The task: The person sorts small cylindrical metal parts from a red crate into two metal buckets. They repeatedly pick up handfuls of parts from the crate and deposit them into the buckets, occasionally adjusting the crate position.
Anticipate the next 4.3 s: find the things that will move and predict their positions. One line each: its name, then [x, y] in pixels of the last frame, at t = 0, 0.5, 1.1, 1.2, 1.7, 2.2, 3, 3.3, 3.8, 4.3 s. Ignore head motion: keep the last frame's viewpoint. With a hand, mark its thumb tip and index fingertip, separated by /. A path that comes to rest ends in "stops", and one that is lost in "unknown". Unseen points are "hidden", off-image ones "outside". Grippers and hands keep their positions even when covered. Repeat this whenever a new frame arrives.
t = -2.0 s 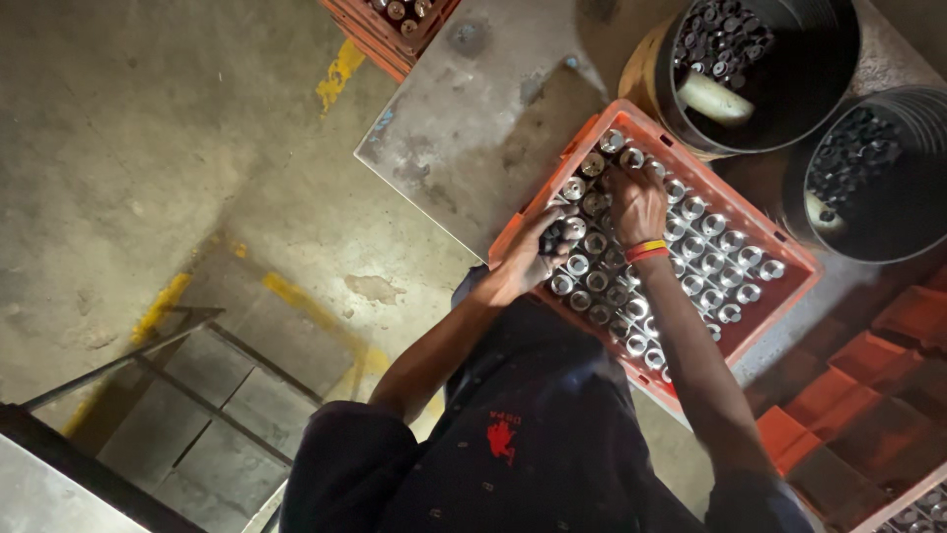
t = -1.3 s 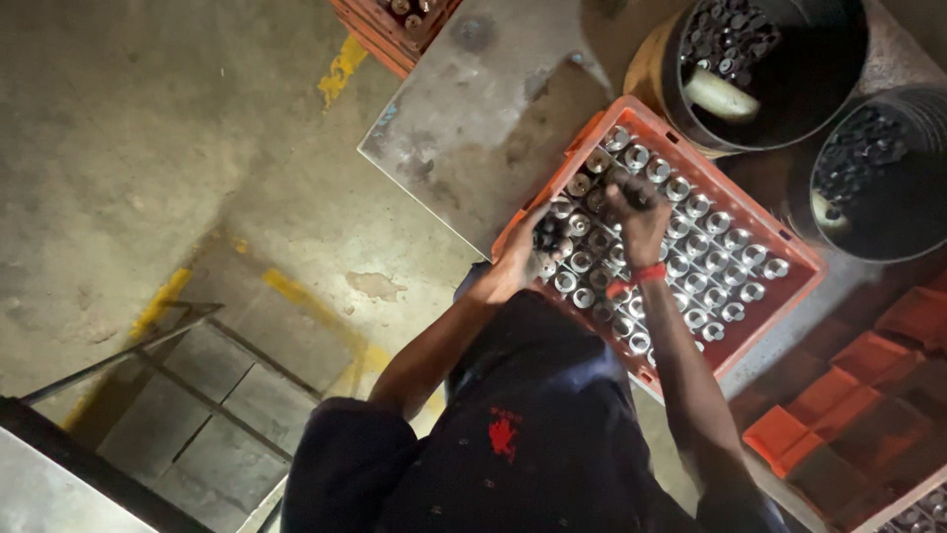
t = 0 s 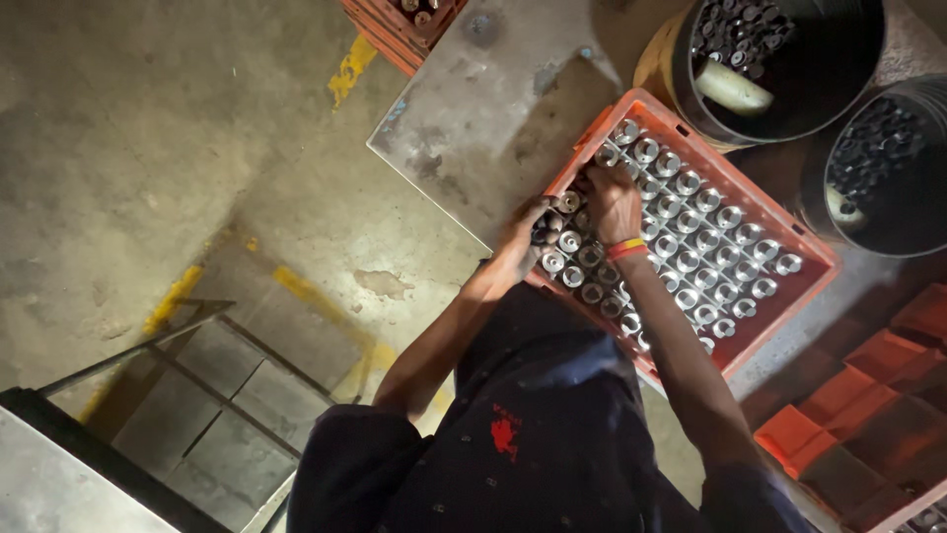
handful of small black parts: [545, 230] [567, 235] [542, 228] [546, 237] [542, 239] [563, 240] [550, 244] [547, 238] [546, 232] [539, 230]
left hand: [544, 201]/[555, 205] [579, 226]/[583, 216] [545, 199]/[560, 206] [554, 204]/[563, 206] [545, 210]/[562, 222] [572, 235]/[578, 212] [552, 216]/[573, 225] [548, 208]/[568, 219] [546, 204]/[564, 211] [534, 199]/[546, 212]
right hand: [589, 180]/[586, 171] [576, 246]/[577, 235] [611, 200]/[617, 175] [609, 208]/[632, 179] [604, 233]/[607, 213] [582, 246]/[578, 227] [608, 200]/[607, 189] [638, 197]/[628, 170] [648, 178]/[615, 156] [610, 203]/[618, 186]

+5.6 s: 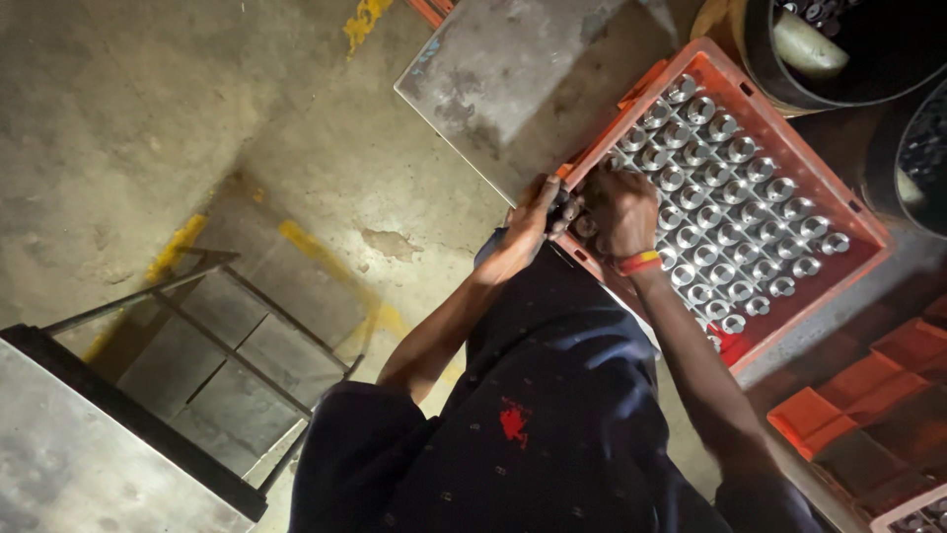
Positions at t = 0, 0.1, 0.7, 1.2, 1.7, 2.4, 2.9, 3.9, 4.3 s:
red crate of metal cylinders: [713, 212] [713, 212] [713, 212] [713, 212] [713, 212] [713, 212] [713, 212] [692, 208] [684, 201]
cream cylindrical tapping tool: [909, 188] [909, 188] [909, 188] [909, 188] [909, 188] [909, 188] [909, 188] outside [887, 273]
handful of small black parts: [559, 209] [567, 211] [546, 206] [564, 218] [575, 213] [564, 218] [706, 263] hidden hidden
left hand: [553, 178]/[561, 190] [568, 182]/[575, 194] [546, 173]/[562, 177] [565, 186]/[581, 195] [594, 211]/[600, 204] [567, 186]/[578, 194] [624, 191]/[623, 165] [622, 92]/[580, 95] [624, 84]/[592, 81]
right hand: [587, 198]/[597, 174] [583, 207]/[597, 182] [575, 205]/[570, 203] [602, 225]/[607, 213] [597, 227]/[595, 207] [606, 211]/[614, 192] [752, 242]/[736, 228] [903, 139]/outside [915, 274]/[917, 238]

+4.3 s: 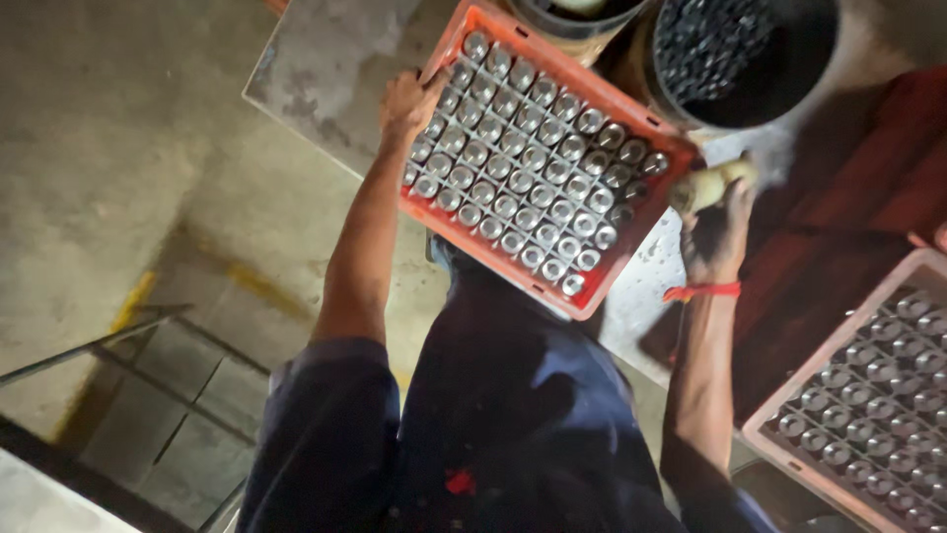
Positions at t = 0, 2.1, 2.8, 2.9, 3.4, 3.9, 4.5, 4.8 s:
cream cylindrical tapping tool: [712, 185] [641, 249] [701, 197] [674, 192] [685, 168] [681, 130] [639, 177] [602, 189]
left hand: [460, 63]/[439, 69] [471, 73]/[450, 81] [471, 73]/[451, 77] [473, 71]/[448, 82] [475, 66]/[446, 81] [481, 68]/[449, 77] [476, 71]/[452, 86] [478, 71]/[452, 85]
right hand: [745, 184]/[748, 153] [650, 249]/[675, 241] [698, 194]/[721, 184] [689, 191]/[731, 171] [706, 161]/[763, 139] [672, 125]/[729, 94] [659, 173]/[708, 148] [621, 187]/[657, 163]

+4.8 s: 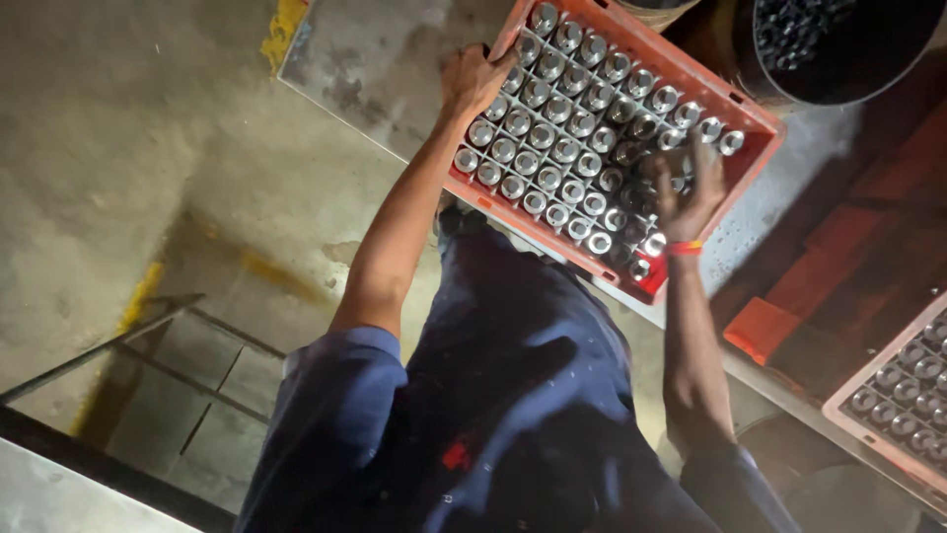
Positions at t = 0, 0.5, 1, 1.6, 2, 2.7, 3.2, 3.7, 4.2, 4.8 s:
cream cylindrical tapping tool: [673, 166] [652, 198] [667, 227] [612, 252] [681, 248] [597, 238] [607, 194] [671, 171] [692, 131] [720, 104]
right hand: [683, 162]/[725, 137] [662, 200]/[706, 174] [667, 234]/[683, 224] [624, 257]/[655, 243] [649, 254]/[690, 238] [604, 241]/[630, 218] [607, 203]/[635, 185] [652, 170]/[698, 144] [668, 130]/[706, 100] [696, 103]/[754, 72]

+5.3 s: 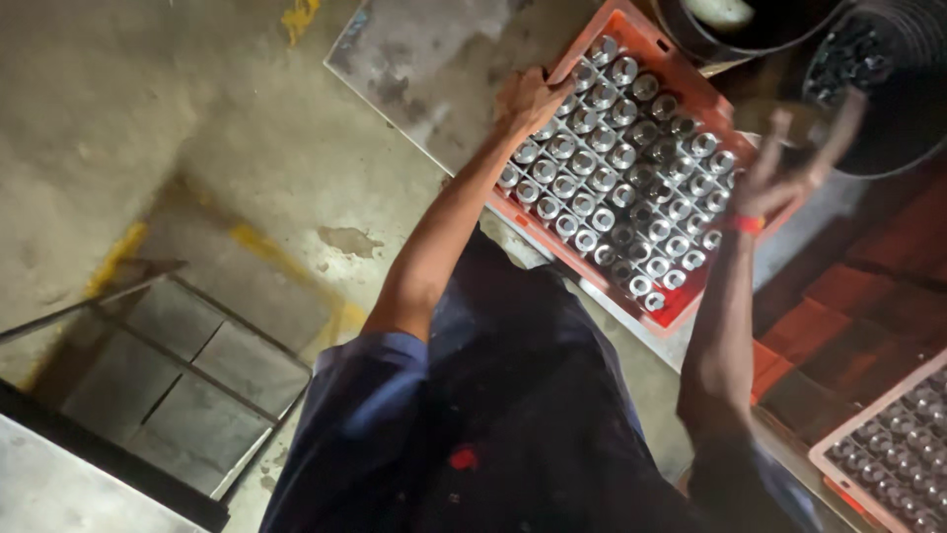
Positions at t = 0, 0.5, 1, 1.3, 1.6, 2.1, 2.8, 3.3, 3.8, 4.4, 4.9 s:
cream cylindrical tapping tool: [781, 121] [709, 103] [645, 111] [671, 134] [631, 137] [626, 166] [631, 192] [579, 212] [555, 198] [558, 158] [613, 142]
left hand: [582, 72]/[552, 79] [581, 72]/[552, 83] [586, 76]/[557, 84] [587, 78]/[558, 85] [587, 78]/[559, 86] [588, 74]/[561, 81] [591, 76]/[564, 78] [593, 73]/[567, 74] [580, 103]/[551, 94] [528, 130]/[518, 119] [522, 138]/[520, 131]
right hand: [753, 114]/[817, 87] [709, 89]/[764, 53] [650, 101]/[694, 62] [687, 126]/[742, 100] [642, 134]/[689, 105] [621, 168]/[638, 151] [613, 198]/[651, 173] [579, 224]/[603, 210] [556, 209]/[580, 183] [570, 162]/[602, 134] [584, 153]/[627, 132]

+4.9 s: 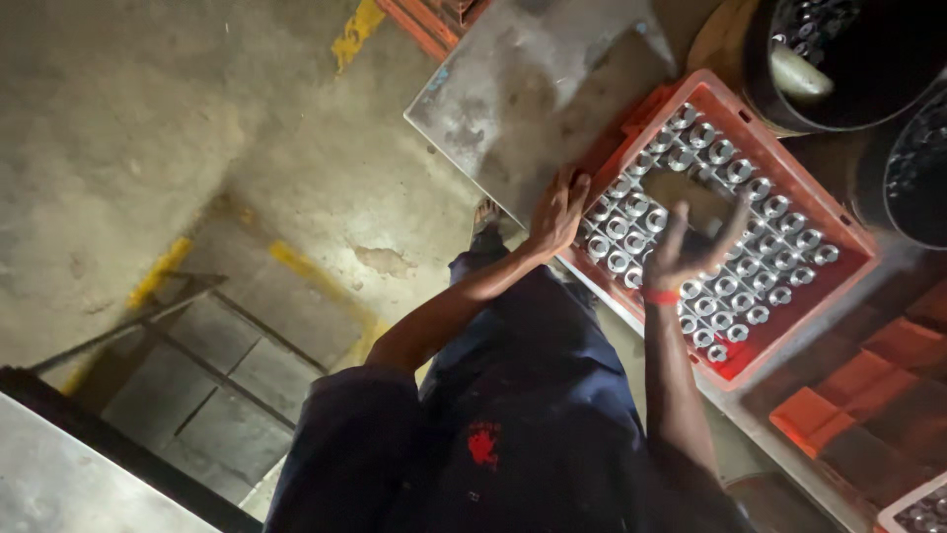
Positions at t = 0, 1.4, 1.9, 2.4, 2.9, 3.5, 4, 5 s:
cream cylindrical tapping tool: [687, 198] [656, 223] [676, 185] [747, 142] [696, 134] [736, 135] [734, 156] [739, 270]
left hand: [586, 183]/[581, 174] [587, 198]/[576, 183] [578, 182]/[569, 166] [579, 175]/[567, 157] [575, 179]/[564, 164] [581, 187]/[572, 171] [581, 185]/[572, 169] [575, 179]/[567, 162]
right hand: [656, 206]/[702, 190] [655, 232]/[686, 216] [679, 187]/[726, 163] [713, 139]/[772, 115] [690, 131]/[735, 102] [733, 132]/[782, 108] [743, 152]/[796, 129] [720, 266]/[772, 257]

